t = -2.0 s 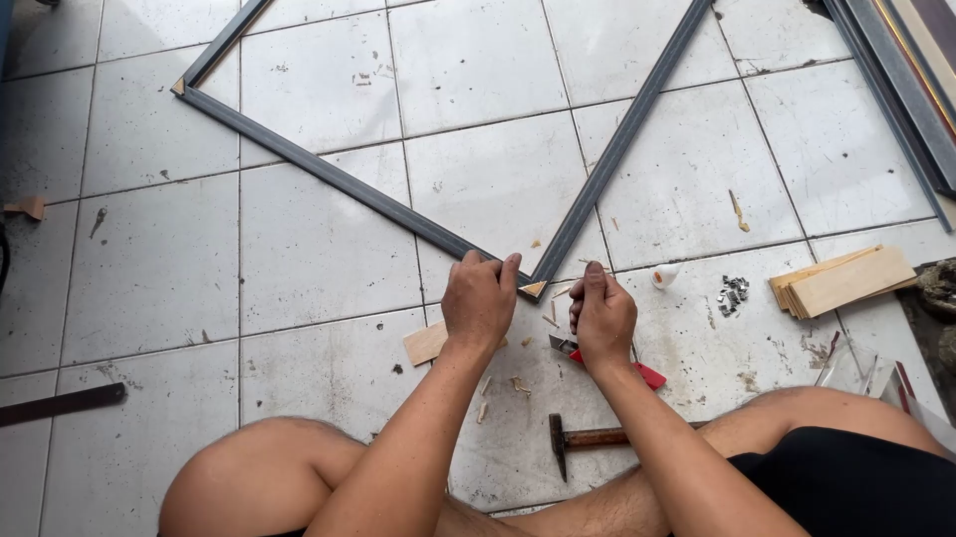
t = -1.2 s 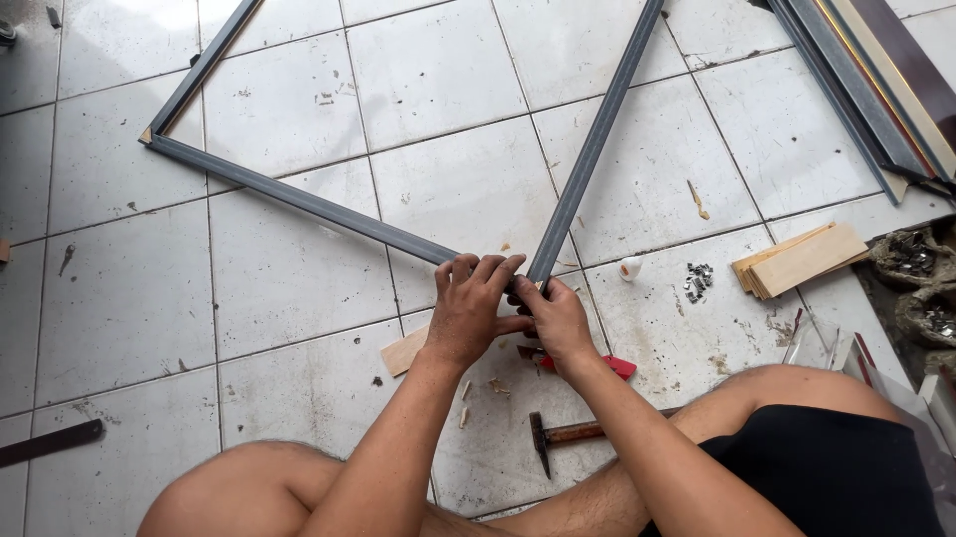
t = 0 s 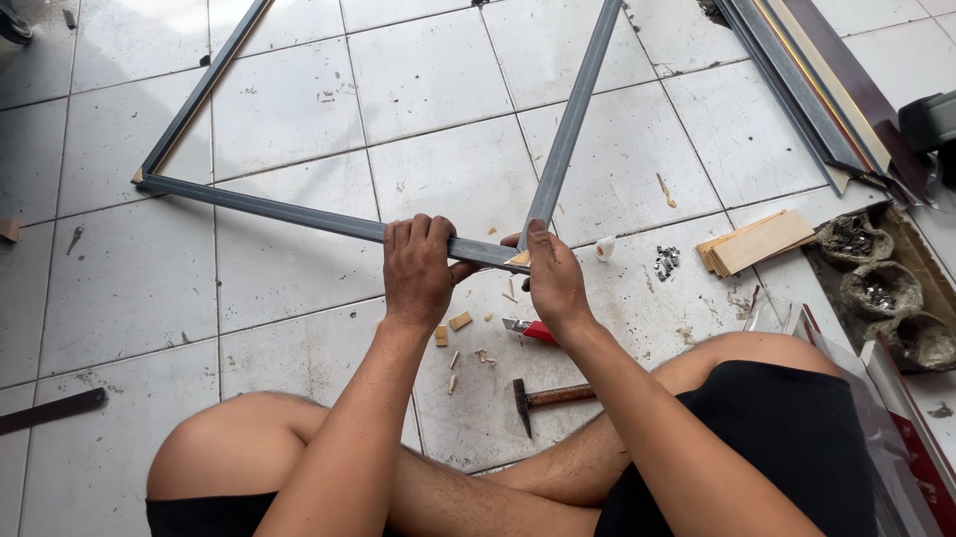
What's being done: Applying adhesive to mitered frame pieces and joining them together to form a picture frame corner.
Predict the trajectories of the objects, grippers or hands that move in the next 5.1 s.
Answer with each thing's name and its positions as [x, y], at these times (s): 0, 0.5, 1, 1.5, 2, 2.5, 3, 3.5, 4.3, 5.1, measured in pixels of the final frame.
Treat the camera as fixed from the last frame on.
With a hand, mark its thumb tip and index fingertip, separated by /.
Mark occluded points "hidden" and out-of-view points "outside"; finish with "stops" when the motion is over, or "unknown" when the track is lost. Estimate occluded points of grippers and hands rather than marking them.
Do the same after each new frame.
rectangular picture frame with gold trim: [321, 221] [53, 240] hidden hidden hidden hidden hidden hidden hidden hidden
left hand: [483, 263]/[450, 240] [47, 235]/[48, 269] unknown
right hand: [541, 222]/[501, 243] outside/[13, 236] unknown

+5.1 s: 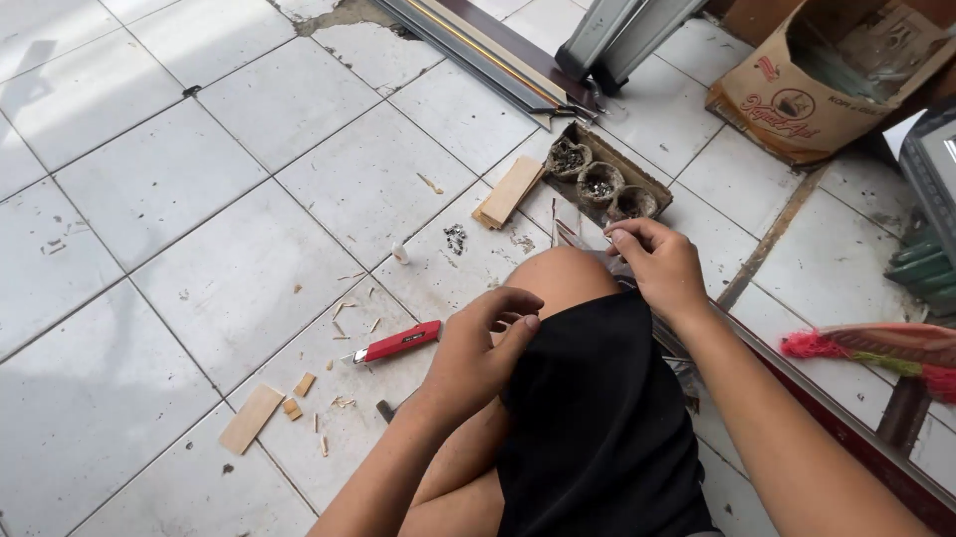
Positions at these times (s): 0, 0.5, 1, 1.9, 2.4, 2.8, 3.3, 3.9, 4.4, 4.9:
longer maroon mitered molding strip: [822, 400] [906, 410] [894, 359] [559, 233] outside outside [333, 360] stops
shorter scuffed maroon molding strip: hidden outside outside outside outside outside [930, 518] [890, 506] [881, 430] [558, 312]
left hand: [533, 319]/[541, 304] [702, 266]/[686, 274] [722, 284]/[703, 297] [607, 242]/[577, 230] [41, 411]/[32, 411] [185, 407]/[189, 417] [155, 368]/[206, 361] [738, 287]/[746, 253] [700, 256]/[700, 236] [253, 280]/[267, 357]
right hand: [618, 236]/[610, 232] [744, 307]/[739, 297] [741, 272]/[756, 269] [629, 296]/[641, 250] [265, 454]/[298, 399] [157, 424]/[170, 390] [288, 347]/[287, 327] [676, 316]/[688, 309] [694, 260]/[689, 276] [292, 322]/[310, 330]

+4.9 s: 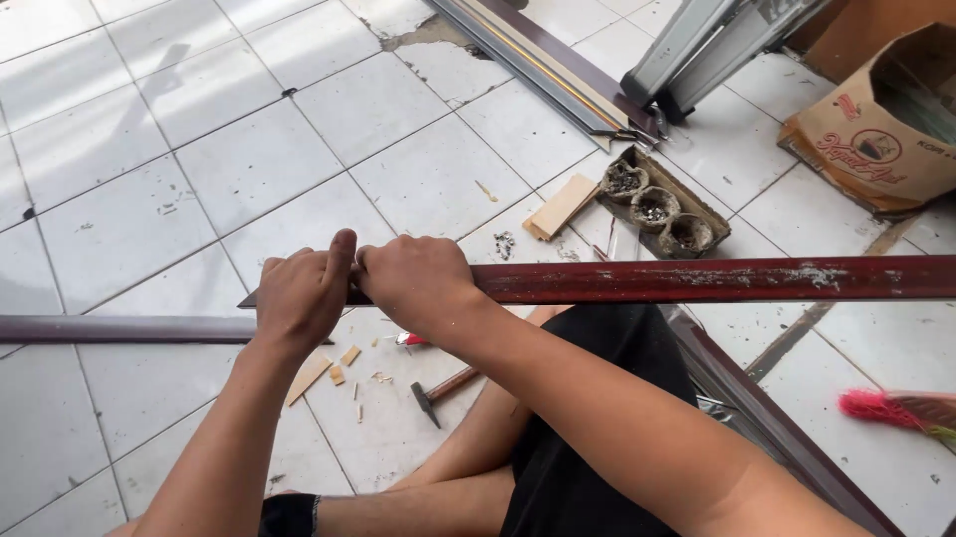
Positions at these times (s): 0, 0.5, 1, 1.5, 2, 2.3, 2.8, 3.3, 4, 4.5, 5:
longer maroon mitered molding strip: [105, 328] [105, 328] [46, 327] [15, 314] outside outside outside [27, 291] [28, 311] [28, 311] [25, 292]
shorter scuffed maroon molding strip: [642, 280] [198, 256] outside [1, 338] [15, 326] [65, 292] [226, 166] [305, 144] stops
small flat wooden slat: [306, 376] [306, 376] [306, 376] [306, 376] [306, 376] [306, 376] [306, 376] [297, 374] [284, 372] [295, 338] [330, 300]
left hand: [348, 227]/[345, 303] [23, 414]/[47, 466] [159, 356]/[161, 363] [172, 345]/[168, 368] [202, 337]/[189, 351] [233, 312]/[224, 321] [246, 353]/[239, 318] [287, 308]/[270, 284] [258, 383]/[253, 347] [273, 362]/[274, 328] [268, 303]/[255, 270]
right hand: [376, 270]/[389, 282] [377, 215]/[366, 174] [240, 355]/[239, 310] [235, 328]/[236, 301] [235, 306]/[249, 313] [273, 296]/[268, 304] [323, 259]/[319, 253] [346, 264]/[352, 251] [338, 303]/[348, 301] [356, 281]/[366, 274] [322, 276]/[355, 242]

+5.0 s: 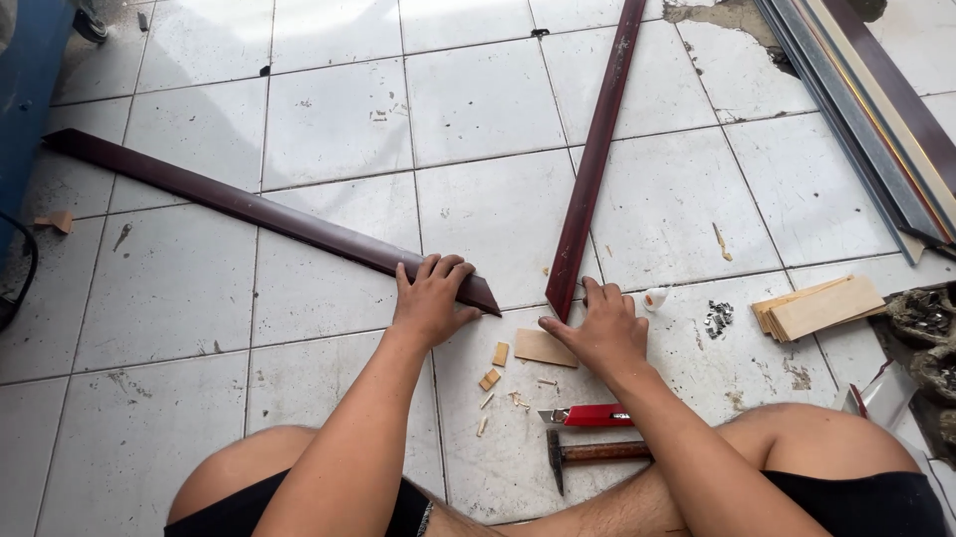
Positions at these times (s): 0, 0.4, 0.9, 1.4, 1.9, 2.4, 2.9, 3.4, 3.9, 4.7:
longer maroon mitered molding strip: [269, 213] [260, 248] [258, 251] [267, 246] [267, 246] [263, 252] [268, 240] [263, 248] stops
shorter scuffed maroon molding strip: [597, 142] [572, 137] [559, 146] [556, 148] [551, 146] [561, 133] [559, 123] [557, 126] [552, 134] [533, 116]
small flat wooden slat: [545, 348] [545, 348] [545, 348] [545, 348] [545, 348] [543, 346] [544, 338] [544, 338] [536, 341] [576, 260]
left hand: [471, 314]/[470, 269] [470, 305]/[466, 268] [483, 323]/[505, 282] [526, 285]/[512, 281] [487, 249]/[486, 270] [474, 308]/[478, 276] [513, 323]/[550, 279] [485, 276]/[482, 234] [509, 354]/[521, 307] [517, 257]/[494, 218]
right hand: [544, 315]/[588, 282] [534, 309]/[561, 278] [536, 300]/[560, 272] [529, 304]/[557, 274] [537, 303]/[557, 272] [550, 363]/[563, 331] [559, 310]/[555, 296] [557, 311]/[551, 297] [533, 349]/[547, 325] [586, 282]/[590, 248]

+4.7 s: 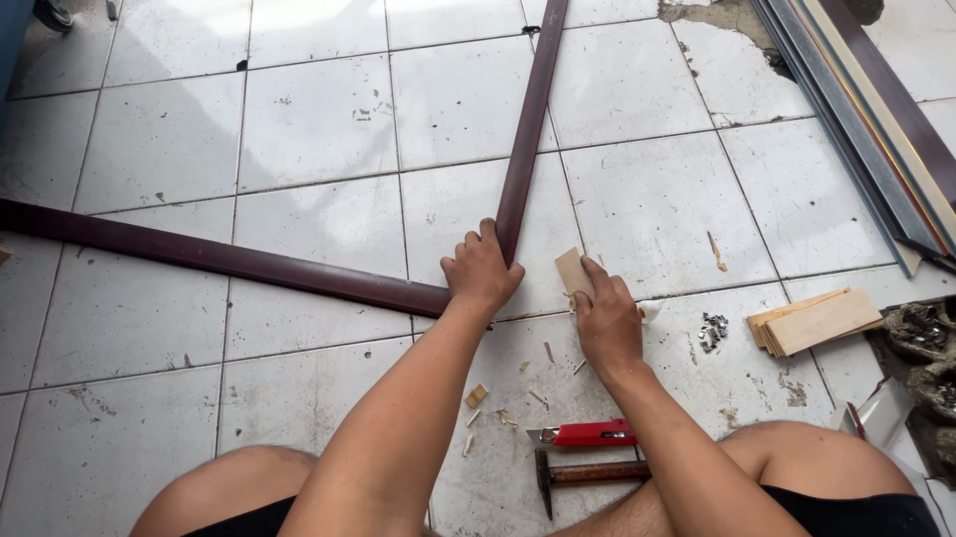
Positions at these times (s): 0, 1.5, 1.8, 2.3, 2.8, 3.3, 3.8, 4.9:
longer maroon mitered molding strip: [232, 261] [263, 274] [266, 276] [263, 279] [254, 277] [249, 278] [255, 276] [254, 290]
shorter scuffed maroon molding strip: [530, 122] [495, 166] stops
small flat wooden slat: [574, 274] [481, 392] [481, 392] [481, 392] [481, 392] [481, 392] [481, 392] [511, 345]
left hand: [512, 267]/[488, 225] [545, 332]/[533, 326] [533, 326]/[520, 324] [481, 299]/[461, 308] [495, 295]/[485, 310] [492, 335]/[480, 309] [496, 344]/[498, 307] [487, 364]/[488, 328]
right hand: [583, 296]/[588, 260] [561, 303]/[526, 328] [560, 302]/[528, 330] [539, 316]/[522, 338] [542, 326]/[522, 337] [530, 347]/[528, 317] [499, 325]/[516, 324] [539, 338]/[529, 334]

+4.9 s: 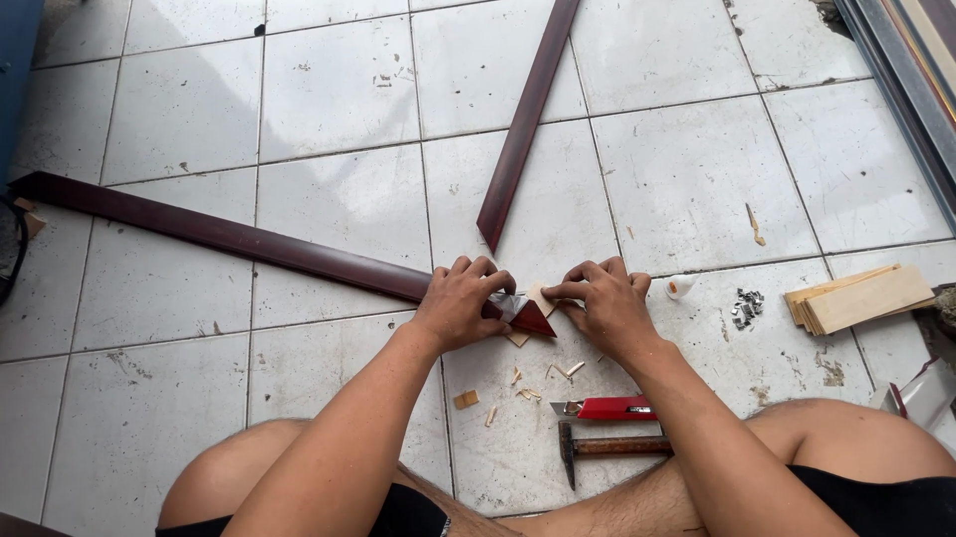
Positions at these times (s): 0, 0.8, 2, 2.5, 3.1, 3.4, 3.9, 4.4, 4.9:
longer maroon mitered molding strip: [276, 251] [273, 255] [276, 257] [278, 255] [278, 255] [289, 252] [285, 255] [272, 230] [278, 244]
shorter scuffed maroon molding strip: [530, 107] [530, 107] [530, 107] [530, 107] [583, 118] [601, 138] [595, 146] [601, 138] [593, 128]
left hand: [508, 329]/[509, 293] [516, 315]/[507, 297] [507, 311]/[506, 295] [505, 252]/[484, 254] [580, 283]/[544, 253] [538, 345]/[537, 292] [543, 338]/[534, 298] [502, 287]/[501, 252] [505, 310]/[503, 274]
right hand: [562, 304]/[551, 300] [532, 307]/[539, 303] [590, 326]/[575, 344] [606, 311]/[578, 319] [584, 261]/[569, 256] [578, 277]/[584, 273] [578, 276]/[584, 269] [600, 266]/[613, 251] [590, 264]/[605, 248]

